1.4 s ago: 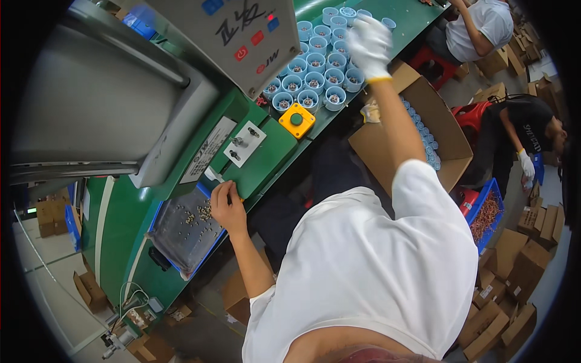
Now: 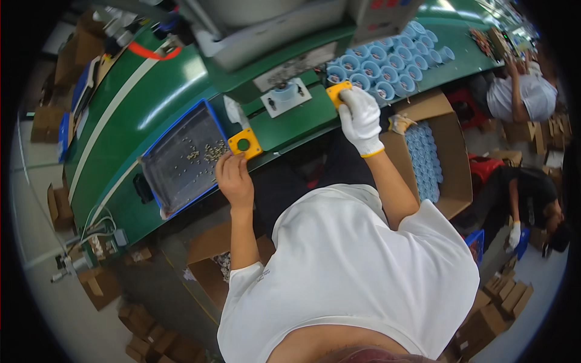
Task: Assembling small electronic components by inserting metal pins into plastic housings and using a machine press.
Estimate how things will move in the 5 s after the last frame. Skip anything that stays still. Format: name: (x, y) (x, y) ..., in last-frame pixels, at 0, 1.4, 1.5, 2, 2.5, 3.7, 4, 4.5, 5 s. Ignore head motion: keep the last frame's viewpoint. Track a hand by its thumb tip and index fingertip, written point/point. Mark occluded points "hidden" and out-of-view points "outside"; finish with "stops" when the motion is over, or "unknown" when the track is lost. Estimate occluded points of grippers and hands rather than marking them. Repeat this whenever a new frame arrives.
light blue plastic housing: (284, 93) (284, 93) (284, 93) (284, 93) (284, 93) (284, 93) (284, 93) (277, 86) (349, 2)
left hand: (244, 157)/(241, 154) (258, 112)/(254, 106) (259, 101)/(254, 93) (280, 82)/(274, 74) (256, 120)/(252, 111) (225, 145)/(223, 142) (226, 147)/(223, 145) (222, 149)/(218, 145) (219, 154)/(216, 149)
right hand: (340, 105)/(340, 91) (336, 99)/(338, 92) (336, 99)/(339, 93) (338, 103)/(338, 96) (338, 108)/(341, 98) (331, 108)/(337, 90) (303, 105)/(320, 72) (263, 92)/(276, 72) (337, 7)/(344, 8)

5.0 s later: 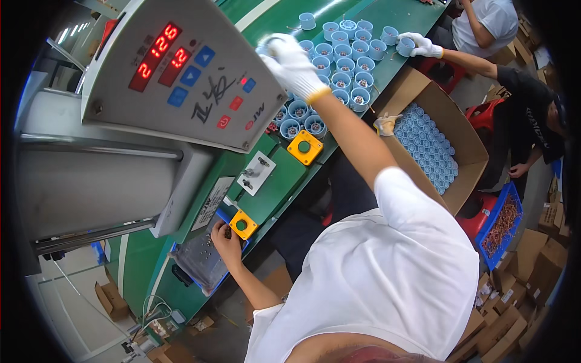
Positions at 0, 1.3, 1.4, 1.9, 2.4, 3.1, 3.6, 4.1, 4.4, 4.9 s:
left hand: (233, 227)/(228, 224) (230, 225)/(228, 223) (228, 225)/(226, 223) (251, 219)/(248, 219) (250, 218)/(248, 218) (251, 218)/(248, 217) (251, 217)/(248, 216) (250, 216)/(247, 217) (247, 211)/(245, 212) (247, 200)/(243, 200)
right hand: (259, 62)/(267, 56) (248, 187)/(243, 164) (245, 183)/(241, 163) (258, 180)/(252, 156) (238, 187)/(240, 160) (241, 185)/(238, 163) (242, 179)/(243, 158) (305, 151)/(306, 146) (299, 157)/(294, 146) (305, 154)/(297, 142)

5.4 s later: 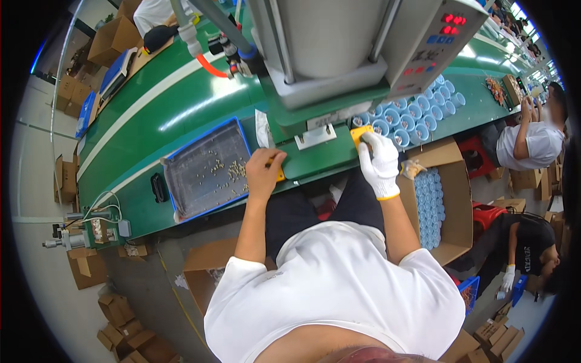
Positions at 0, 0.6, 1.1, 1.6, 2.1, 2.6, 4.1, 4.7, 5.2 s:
left hand: (283, 154)/(279, 152) (317, 121)/(313, 100) (287, 146)/(279, 138) (254, 163)/(249, 159) (213, 141)/(210, 140) (234, 151)/(233, 151) (281, 152)/(279, 151) (279, 150)/(276, 150) (279, 147)/(277, 147)
right hand: (364, 144)/(366, 136) (363, 147)/(367, 138) (363, 151)/(366, 139) (361, 142)/(364, 133) (361, 147)/(364, 136) (350, 145)/(359, 125) (379, 56)/(384, 53) (381, 55)/(386, 53) (386, 56)/(391, 54)

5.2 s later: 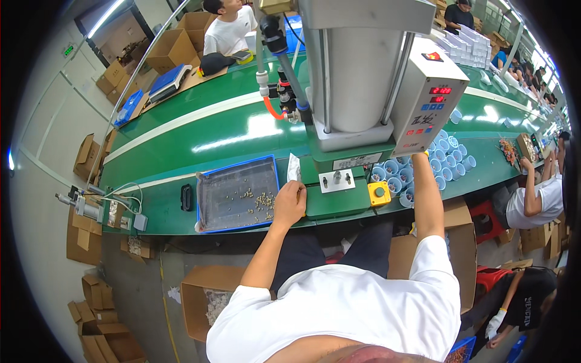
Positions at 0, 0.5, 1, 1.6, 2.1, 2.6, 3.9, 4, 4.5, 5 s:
light blue plastic housing: hidden (397, 190) (359, 174) (338, 175) stops
small metal pin: hidden hidden hidden hidden hidden hidden (286, 200) (286, 201) (294, 190) hidden
left hand: (303, 190)/(301, 189) (284, 188)/(286, 190) (290, 184)/(290, 184) (301, 191)/(299, 186) (303, 192)/(302, 189) (299, 205)/(297, 202) (298, 190)/(297, 188) (298, 191)/(297, 188) (310, 187)/(308, 184) (335, 170)/(334, 150)
right hand: (404, 119)/(409, 118) (416, 178)/(406, 171) (349, 179)/(367, 160) (326, 178)/(338, 165) (327, 174)/(337, 171) (353, 189)/(364, 168) (364, 194)/(367, 187) (364, 194)/(366, 187) (376, 193)/(379, 183) (374, 195)/(378, 184)

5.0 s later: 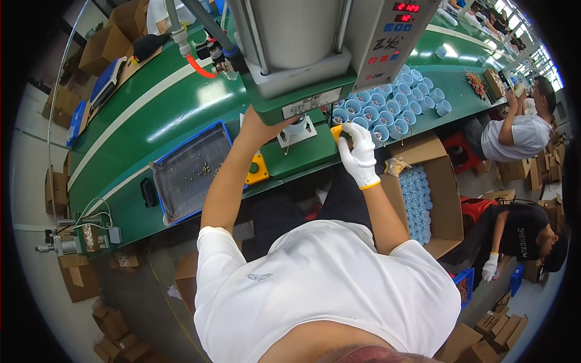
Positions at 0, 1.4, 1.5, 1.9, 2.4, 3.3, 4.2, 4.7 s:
left hand: (294, 118)/(290, 98) (304, 102)/(307, 97) (299, 101)/(302, 97) (291, 105)/(295, 102) (253, 114)/(251, 109) (293, 114)/(289, 109) (265, 167)/(258, 164) (193, 173)/(190, 168)
right hand: (343, 139)/(345, 127) (343, 137)/(344, 127) (342, 136)/(343, 127) (343, 136)/(344, 127) (343, 137)/(345, 128) (342, 136)/(343, 127) (347, 135)/(345, 130) (342, 126)/(339, 118)

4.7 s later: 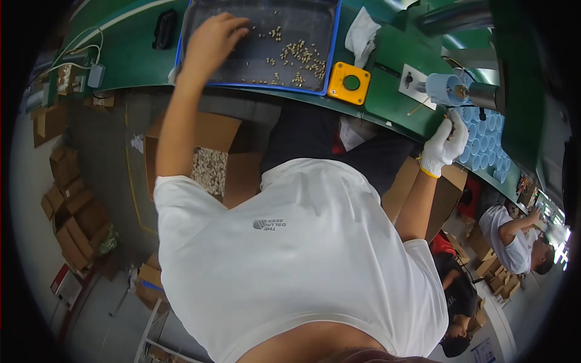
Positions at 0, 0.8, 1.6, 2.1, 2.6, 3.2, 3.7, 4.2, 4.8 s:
light blue plastic housing: hidden hidden hidden hidden hidden (447, 116) (435, 97) (419, 88) (419, 88)
left hand: (246, 31)/(246, 22) (224, 46)/(222, 41) (368, 83)/(365, 76) (371, 84)/(368, 79) (363, 77)/(362, 72) (365, 74)/(362, 69) (366, 79)/(364, 74) (357, 87)/(356, 82) (354, 77)/(352, 75)
right hand: (447, 119)/(451, 110) (450, 130)/(452, 124) (450, 100)/(471, 103) (468, 73)/(476, 73) (453, 147)/(462, 144) (436, 121)/(462, 114) (423, 90)/(447, 90) (438, 120)/(455, 117) (441, 126)/(449, 121)

